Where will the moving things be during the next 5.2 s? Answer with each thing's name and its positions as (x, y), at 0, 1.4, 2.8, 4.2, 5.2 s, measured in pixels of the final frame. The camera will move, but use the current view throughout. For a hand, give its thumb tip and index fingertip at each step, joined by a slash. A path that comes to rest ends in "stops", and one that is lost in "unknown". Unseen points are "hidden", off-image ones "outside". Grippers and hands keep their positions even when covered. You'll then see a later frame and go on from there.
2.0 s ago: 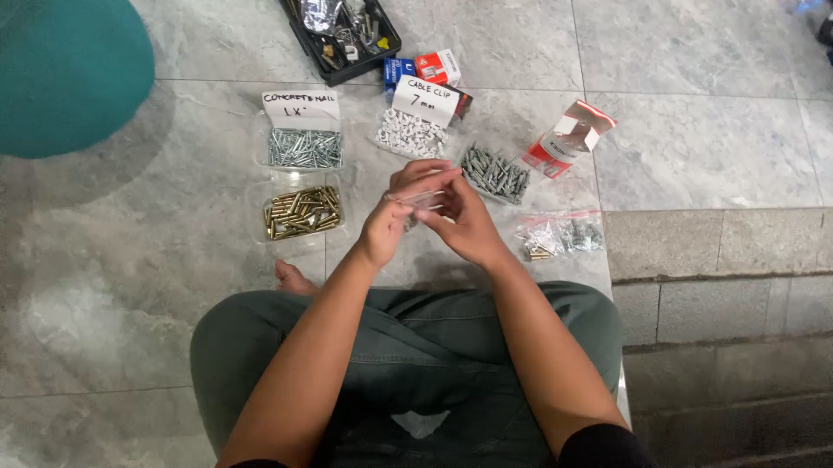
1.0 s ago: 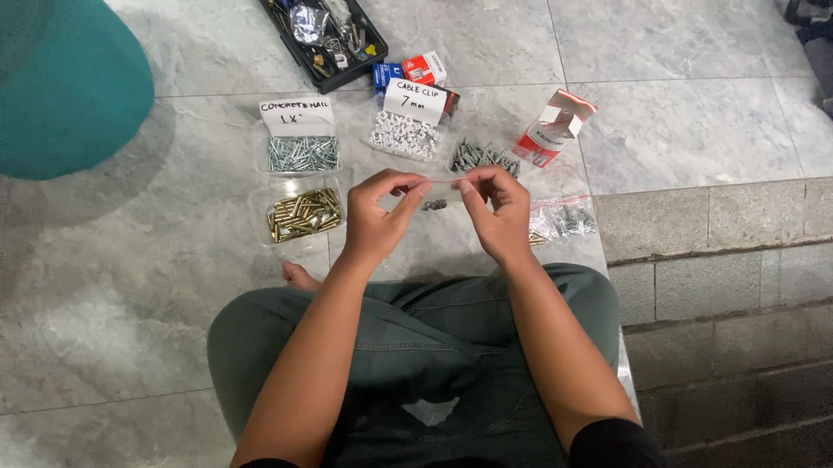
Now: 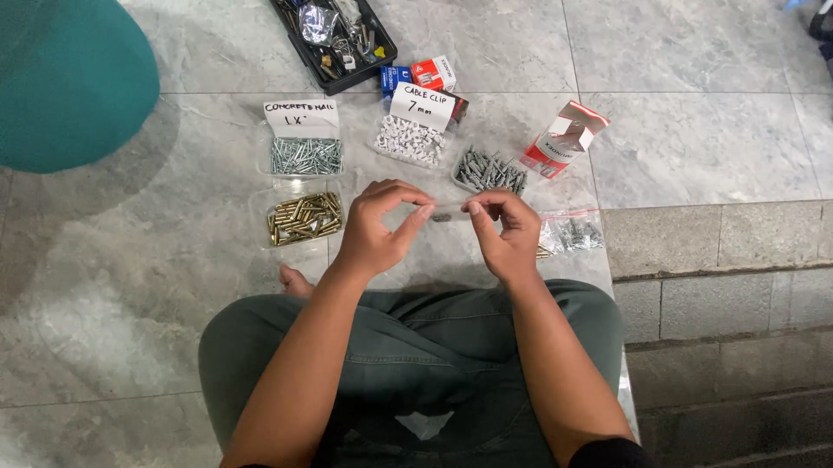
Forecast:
small clear zip bag of hardware: (445, 212) (433, 215) (572, 241) (542, 233) (542, 233)
grey wall plug: hidden hidden hidden (507, 199) (450, 203)
left hand: (429, 204)/(432, 204) (440, 216)/(435, 192) (441, 206)/(440, 192) (450, 226)/(449, 216) (440, 204)/(439, 193)
right hand: (470, 202)/(468, 202) (430, 227)/(433, 227) (565, 242)/(567, 241) (504, 202)/(506, 198) (453, 197)/(449, 192)

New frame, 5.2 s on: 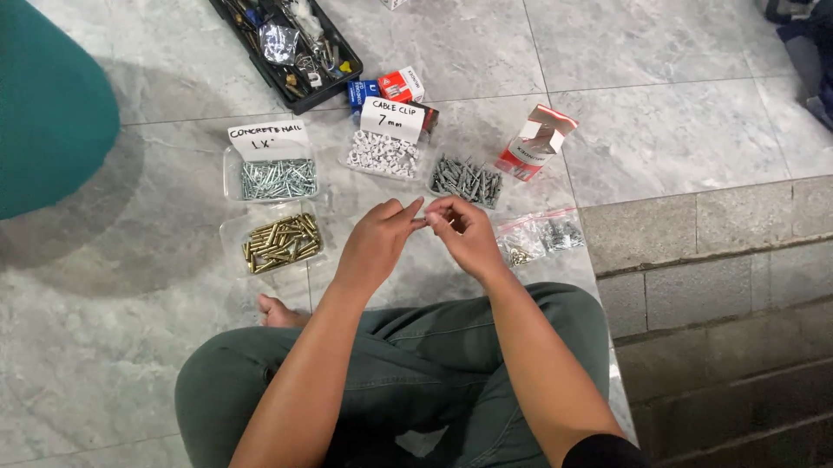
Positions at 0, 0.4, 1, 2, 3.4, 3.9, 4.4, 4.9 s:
grey wall plug: (428, 220) (417, 218) (428, 215) (418, 228) (425, 220) (424, 229) (416, 243) (414, 245)
silver screw: (418, 221) (404, 221) (416, 215) (406, 227) (415, 219) (382, 229) (382, 244) hidden
left hand: (418, 223)/(416, 211) (419, 220)/(423, 200) (419, 215)/(415, 220) (399, 214)/(399, 258) (405, 211)/(403, 231) (381, 232)/(383, 230) (370, 249)/(375, 246) (396, 235)/(388, 224)
right hand: (431, 214)/(427, 209) (431, 209)/(425, 230) (437, 202)/(433, 227) (423, 222)/(426, 235) (435, 209)/(433, 235) (421, 229)/(419, 226) (419, 243)/(419, 242) (436, 205)/(432, 199)

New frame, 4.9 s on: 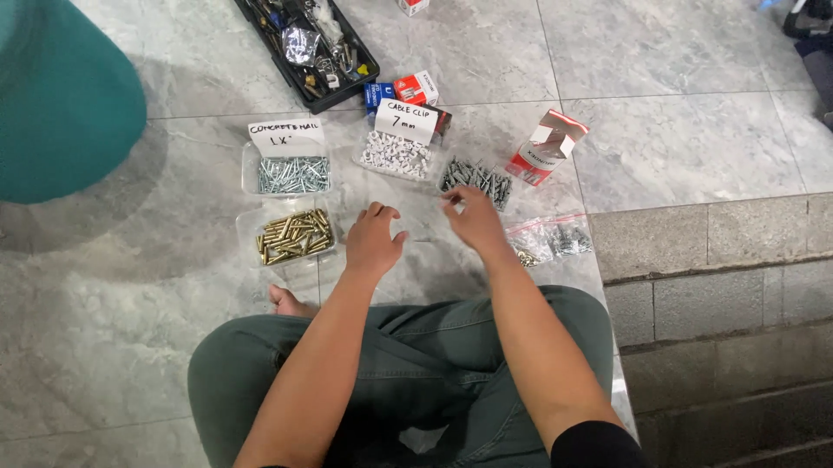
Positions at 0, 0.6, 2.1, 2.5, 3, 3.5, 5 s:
grey wall plug: hidden (475, 195) (427, 241) (424, 232) (427, 234) (426, 230) (418, 232)
left hand: (404, 232)/(396, 221) (416, 228)/(410, 225) (418, 243)/(418, 238) (416, 234)/(413, 228) (418, 229)/(418, 258) (415, 221)/(408, 239) (407, 213)/(403, 258)
right hand: (444, 205)/(441, 199) (473, 197)/(478, 198) (438, 226)/(437, 242) (436, 217)/(432, 247) (430, 222)/(432, 237) (431, 218)/(429, 242) (421, 223)/(424, 239)

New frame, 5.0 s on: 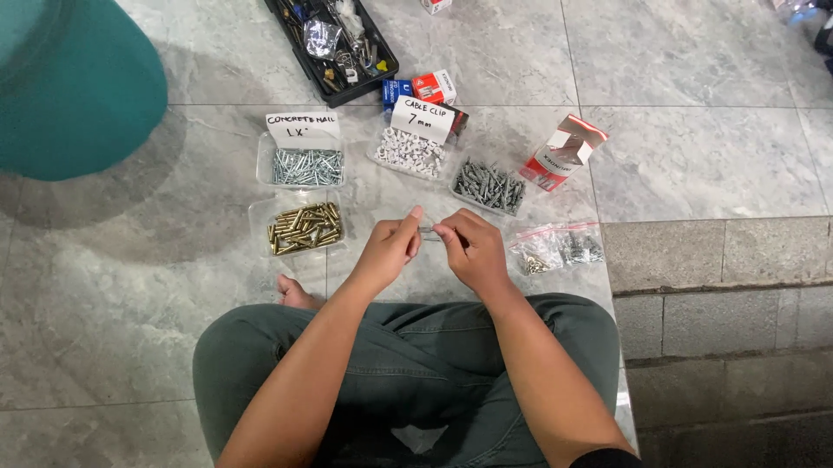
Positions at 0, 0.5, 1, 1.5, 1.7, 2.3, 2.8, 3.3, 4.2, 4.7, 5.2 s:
silver screw: (422, 229) (426, 224) (429, 219) (426, 225) (415, 211) (407, 229) (403, 239) hidden hidden hidden hidden
grey wall plug: hidden hidden hidden hidden hidden hidden hidden hidden hidden (501, 182) (429, 236)
left hand: (420, 209)/(414, 254) (414, 208)/(414, 243) (422, 214)/(415, 235) (419, 206)/(413, 244) (409, 202)/(405, 233) (394, 250)/(399, 251) (393, 251)/(397, 240) (405, 245)/(405, 236) (425, 238)/(420, 233) (431, 240)/(426, 235) (415, 229)/(418, 239)
right hand: (435, 220)/(436, 236) (445, 214)/(440, 235) (447, 213)/(444, 238) (444, 216)/(438, 237) (447, 208)/(442, 215) (438, 256)/(438, 250) (440, 247)/(439, 239) (434, 235)/(436, 228) (485, 192)/(481, 185) (497, 186)/(500, 174) (418, 239)/(413, 231)

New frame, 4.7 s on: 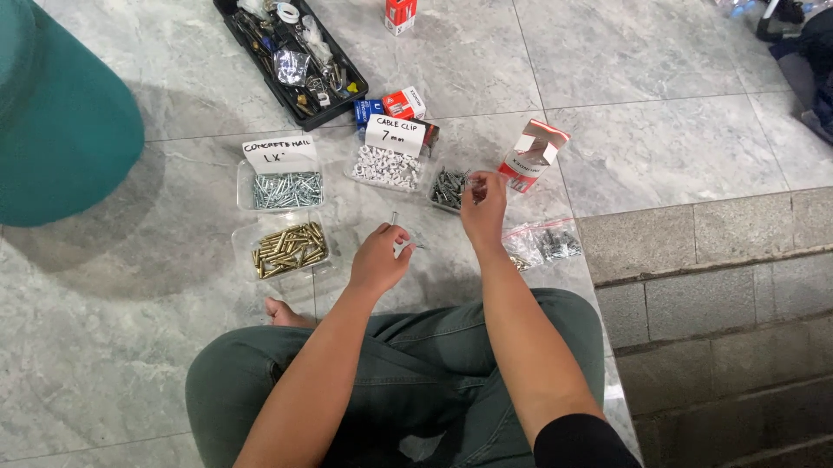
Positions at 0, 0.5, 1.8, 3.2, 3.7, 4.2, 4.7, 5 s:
grey wall plug: (474, 186) (406, 242) (416, 240) stops
silver screw: hidden (395, 240) (410, 239) stops
left hand: (411, 247)/(406, 242) (392, 236)/(396, 246) (407, 234)/(408, 261) (398, 231)/(402, 250) (409, 230)/(402, 240) (410, 233)/(402, 240) (397, 232)/(398, 240) (397, 223)/(401, 250)
right hand: (470, 190)/(472, 178) (396, 246)/(390, 238) (422, 227)/(423, 244) (422, 225)/(421, 244) (429, 222)/(425, 246) (431, 223)/(428, 247) (424, 223)/(421, 245) (421, 225)/(421, 244)

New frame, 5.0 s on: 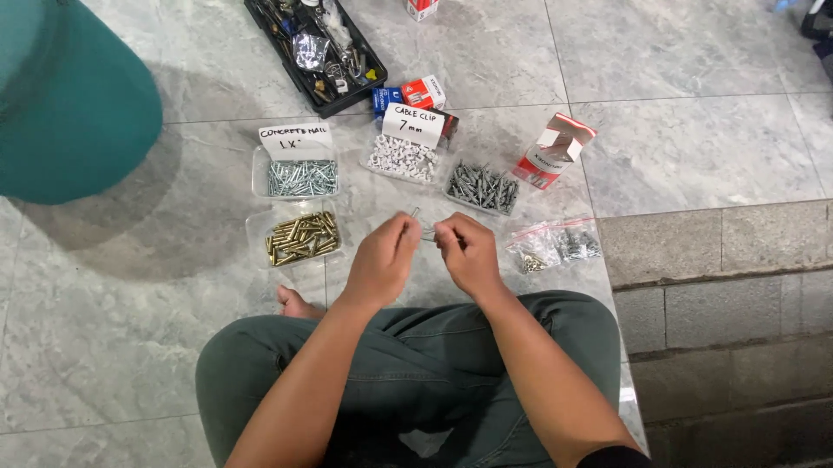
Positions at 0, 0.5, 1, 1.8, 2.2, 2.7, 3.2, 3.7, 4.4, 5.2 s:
silver screw: (422, 230) (422, 232) (424, 228) (417, 232) (400, 241) (399, 249) (396, 245) (398, 243) hidden hidden
grey wall plug: (415, 212) (415, 212) (415, 212) (415, 212) (415, 212) (415, 212) (415, 212) (408, 214) (423, 236) hidden
left hand: (412, 218)/(415, 246) (419, 225)/(425, 242) (415, 227)/(417, 245) (409, 217)/(400, 254) (411, 241)/(408, 239) (385, 263)/(390, 262) (388, 256)/(390, 241) (397, 258)/(392, 245) (402, 252)/(396, 241) (416, 246)/(404, 237)
right hand: (437, 221)/(436, 240) (431, 228)/(433, 240) (436, 220)/(436, 242) (429, 225)/(430, 236) (441, 242)/(439, 239) (436, 254)/(434, 251) (432, 246)/(432, 240) (421, 246)/(412, 221) (432, 235)/(429, 225) (475, 179)/(475, 178)

